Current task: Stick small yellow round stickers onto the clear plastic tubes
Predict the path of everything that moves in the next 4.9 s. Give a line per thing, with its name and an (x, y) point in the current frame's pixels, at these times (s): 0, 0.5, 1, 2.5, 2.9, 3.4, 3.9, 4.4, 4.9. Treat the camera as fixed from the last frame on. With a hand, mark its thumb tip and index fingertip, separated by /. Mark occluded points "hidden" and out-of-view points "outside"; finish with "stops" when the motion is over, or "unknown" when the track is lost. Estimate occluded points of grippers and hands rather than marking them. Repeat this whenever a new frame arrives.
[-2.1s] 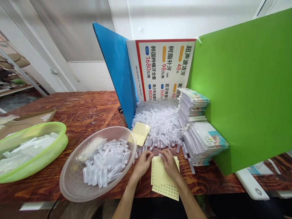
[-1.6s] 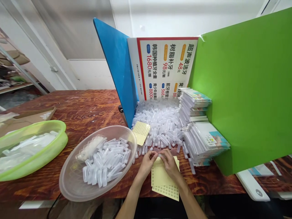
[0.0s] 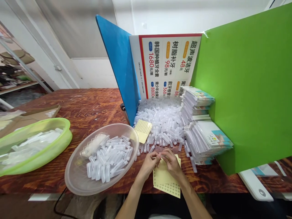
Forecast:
left hand: (163, 154)/(160, 161) (160, 157)/(161, 161) (110, 151)/(109, 145) (156, 160)/(157, 161) stops
right hand: (163, 156)/(159, 156) (160, 160)/(157, 156) (179, 146)/(178, 144) (162, 154)/(162, 152) stops

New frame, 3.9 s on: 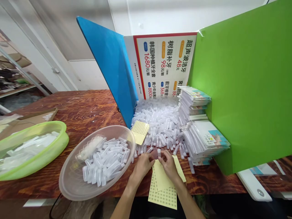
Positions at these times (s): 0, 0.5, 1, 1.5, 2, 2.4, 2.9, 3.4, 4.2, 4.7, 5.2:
left hand: (153, 161)/(155, 162) (153, 161)/(154, 160) (154, 161)/(155, 161) (153, 161)/(155, 163) (152, 156)/(154, 158) (153, 155)/(155, 155) (153, 155)/(155, 156) (153, 155)/(154, 156) (152, 156)/(154, 157) (155, 155)/(156, 153) (155, 155)/(156, 156)

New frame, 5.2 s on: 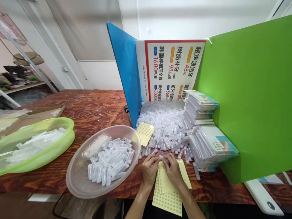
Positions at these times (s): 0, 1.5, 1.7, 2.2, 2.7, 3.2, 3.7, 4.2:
clear plastic tube: hidden hidden (187, 151) (168, 159) stops
nearly empty yellow sticker sheet: (174, 176) (174, 176) (174, 176) (173, 169) stops
yellow sheet of round stickers: (168, 195) (168, 195) (167, 193) (167, 175) stops
left hand: (160, 157)/(161, 159) (157, 181)/(160, 174) (159, 187)/(161, 177) (157, 179)/(159, 179) (156, 177)/(158, 181) stops
right hand: (165, 160)/(162, 158) (182, 152)/(182, 149) (184, 151)/(184, 148) (166, 160)/(167, 160) stops

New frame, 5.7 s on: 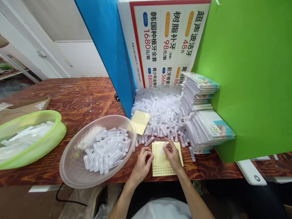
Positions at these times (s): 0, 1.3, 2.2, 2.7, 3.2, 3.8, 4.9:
clear plastic tube: (163, 150) (167, 146) (168, 145) (170, 148) (146, 146) hidden hidden
clear plastic tube: (149, 141) (149, 141) (149, 141) (149, 141) (152, 141) (155, 140) (160, 144)
left hand: (153, 155)/(153, 158) (166, 146)/(166, 149) (165, 146)/(166, 146) (170, 148)/(171, 149) (142, 151)/(143, 147) (148, 163)/(152, 163) (148, 160)/(151, 163)
right hand: (164, 147)/(164, 139) (170, 142)/(169, 141) (171, 142)/(169, 141) (171, 142)/(169, 142) (158, 144)/(154, 139) (154, 141)/(152, 140) (158, 146)/(159, 146)

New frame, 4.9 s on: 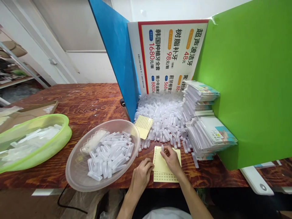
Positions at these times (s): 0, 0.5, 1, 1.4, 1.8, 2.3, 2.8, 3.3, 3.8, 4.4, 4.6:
clear plastic tube: (162, 149) (162, 149) (162, 149) (163, 148) (164, 148) (163, 148) (165, 148) (169, 150) stops
left hand: (151, 166)/(154, 168) (151, 166)/(154, 168) (152, 168)/(154, 167) (152, 167)/(154, 167) (152, 165)/(154, 167) (152, 166)/(154, 167) (151, 163)/(152, 166) (164, 150)/(164, 153) stops
right hand: (161, 151)/(161, 151) (161, 151)/(161, 152) (161, 151)/(161, 151) (162, 151)/(162, 147) (163, 151)/(162, 143) (162, 151)/(162, 143) (164, 150)/(164, 141) (169, 148)/(170, 143) stops

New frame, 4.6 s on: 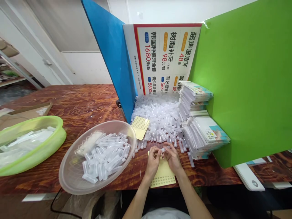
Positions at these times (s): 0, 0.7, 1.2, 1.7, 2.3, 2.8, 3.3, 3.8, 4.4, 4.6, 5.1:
clear plastic tube: (165, 149) (165, 151) (160, 155) hidden hidden hidden hidden hidden hidden hidden hidden
clear plastic tube: hidden hidden hidden (171, 143) (161, 148) stops
left hand: (161, 149)/(161, 153) (163, 153)/(161, 157) (156, 153)/(160, 153) (100, 156)/(102, 150) (147, 171)/(150, 171) (146, 169)/(148, 173) (146, 170)/(149, 174) (146, 170)/(149, 173) (146, 170)/(149, 172) (146, 170)/(149, 173) (146, 169)/(148, 171)
right hand: (165, 147)/(165, 144) (165, 150)/(164, 146) (160, 155)/(159, 150) (171, 145)/(169, 143) (159, 152)/(161, 144) (158, 153)/(159, 147) (158, 153)/(158, 148) (157, 154)/(157, 148) (157, 154)/(157, 149) (157, 154)/(157, 148) (159, 154)/(159, 144)

